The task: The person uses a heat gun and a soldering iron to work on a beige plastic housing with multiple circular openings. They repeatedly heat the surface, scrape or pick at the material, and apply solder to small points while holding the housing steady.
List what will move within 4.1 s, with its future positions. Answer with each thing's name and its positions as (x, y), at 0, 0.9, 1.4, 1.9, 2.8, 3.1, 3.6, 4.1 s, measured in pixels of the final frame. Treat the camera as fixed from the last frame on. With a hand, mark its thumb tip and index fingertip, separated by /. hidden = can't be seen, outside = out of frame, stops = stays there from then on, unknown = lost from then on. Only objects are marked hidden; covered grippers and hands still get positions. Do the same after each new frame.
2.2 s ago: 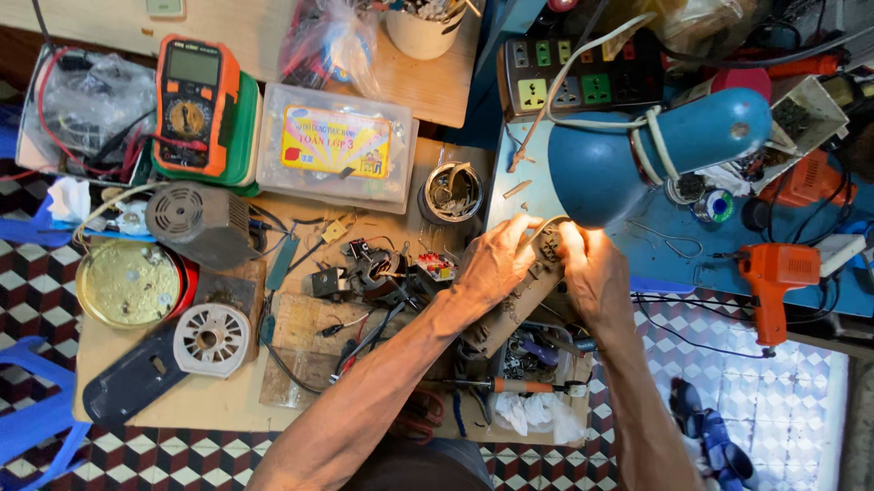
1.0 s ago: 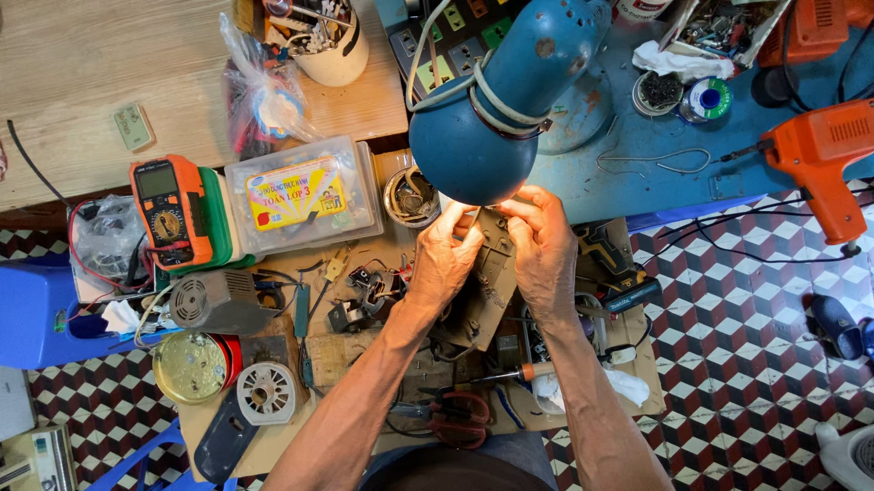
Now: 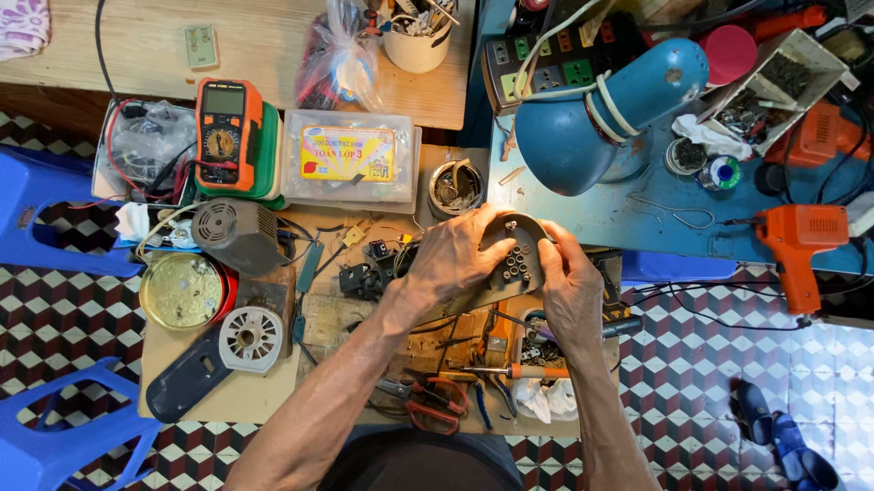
left hand: (509, 238)/(510, 218) (529, 230)/(507, 203) (533, 229)/(512, 205) (532, 229)/(514, 205) (523, 230)/(507, 208) (516, 223)/(497, 209) (505, 221)/(487, 207) (496, 215)/(483, 207)
right hand: (544, 245)/(541, 226) (532, 229)/(530, 214) (537, 222)/(538, 210) (538, 219)/(539, 207) (575, 224)/(569, 211) (692, 323)/(680, 316) (759, 268)/(803, 251) (564, 362)/(557, 361)

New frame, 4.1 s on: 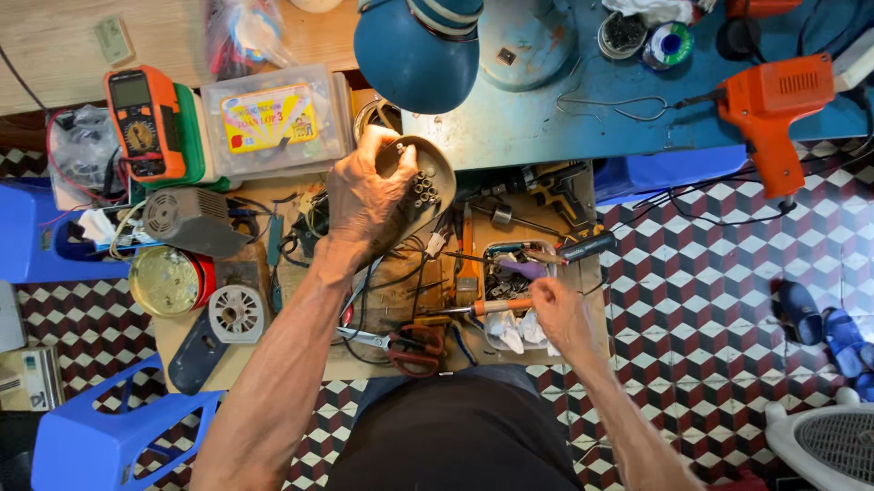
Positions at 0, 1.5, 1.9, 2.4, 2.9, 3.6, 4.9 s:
beige plastic housing with circular openings: (389, 205) (378, 178) (380, 179) (385, 183) (388, 185) stops
orange-handled soldering iron: (503, 304) (433, 198) (429, 207) (433, 209) (436, 211) (441, 209) (444, 210)
left hand: (409, 151)/(394, 145) (346, 145)/(350, 142) (348, 151)/(353, 149) (352, 154)/(357, 150) (354, 155)/(360, 153) (358, 158)/(363, 151) (360, 162)/(369, 157)
right hand: (537, 291)/(533, 291) (423, 201)/(436, 181) (419, 215)/(421, 193) (425, 221)/(432, 195) (429, 221)/(437, 195) (439, 221)/(444, 195) (446, 227)/(451, 201)

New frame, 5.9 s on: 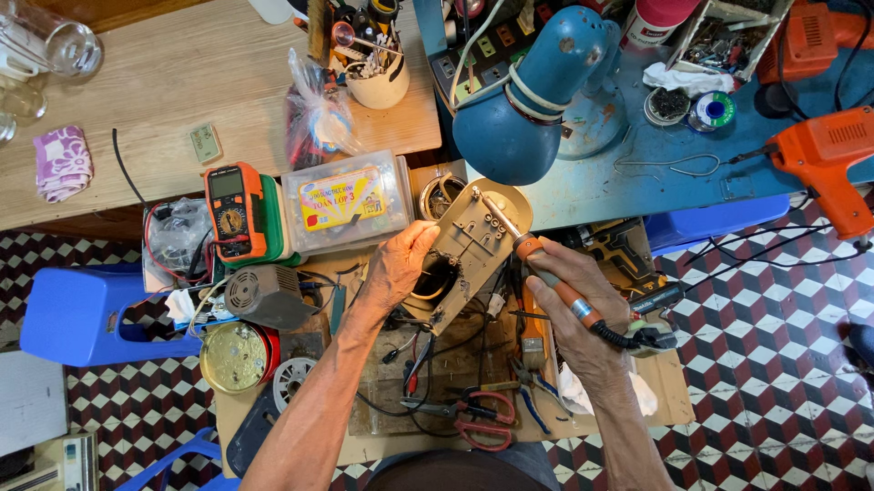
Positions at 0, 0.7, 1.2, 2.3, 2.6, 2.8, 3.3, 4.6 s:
beige plastic housing with circular openings: (464, 254) (465, 253) (469, 257) (471, 256) (476, 255) (478, 257) (493, 254) (522, 260)
orange-handled soldering iron: (546, 270) (547, 270) (585, 268) (591, 262) (597, 265) (581, 264) (565, 278) (568, 282)
left hand: (434, 230)/(439, 227) (436, 231)/(439, 228) (438, 234)/(441, 231) (439, 233)/(443, 231) (443, 232)/(446, 230) (444, 232)/(448, 229) (460, 230)/(467, 231) (503, 239)/(504, 231)
right hand: (532, 289)/(536, 262) (531, 287)/(530, 266) (579, 274)/(580, 250) (585, 265)/(584, 246) (592, 269)/(593, 248) (572, 270)/(576, 247) (551, 292)/(552, 271) (551, 281)/(565, 262)

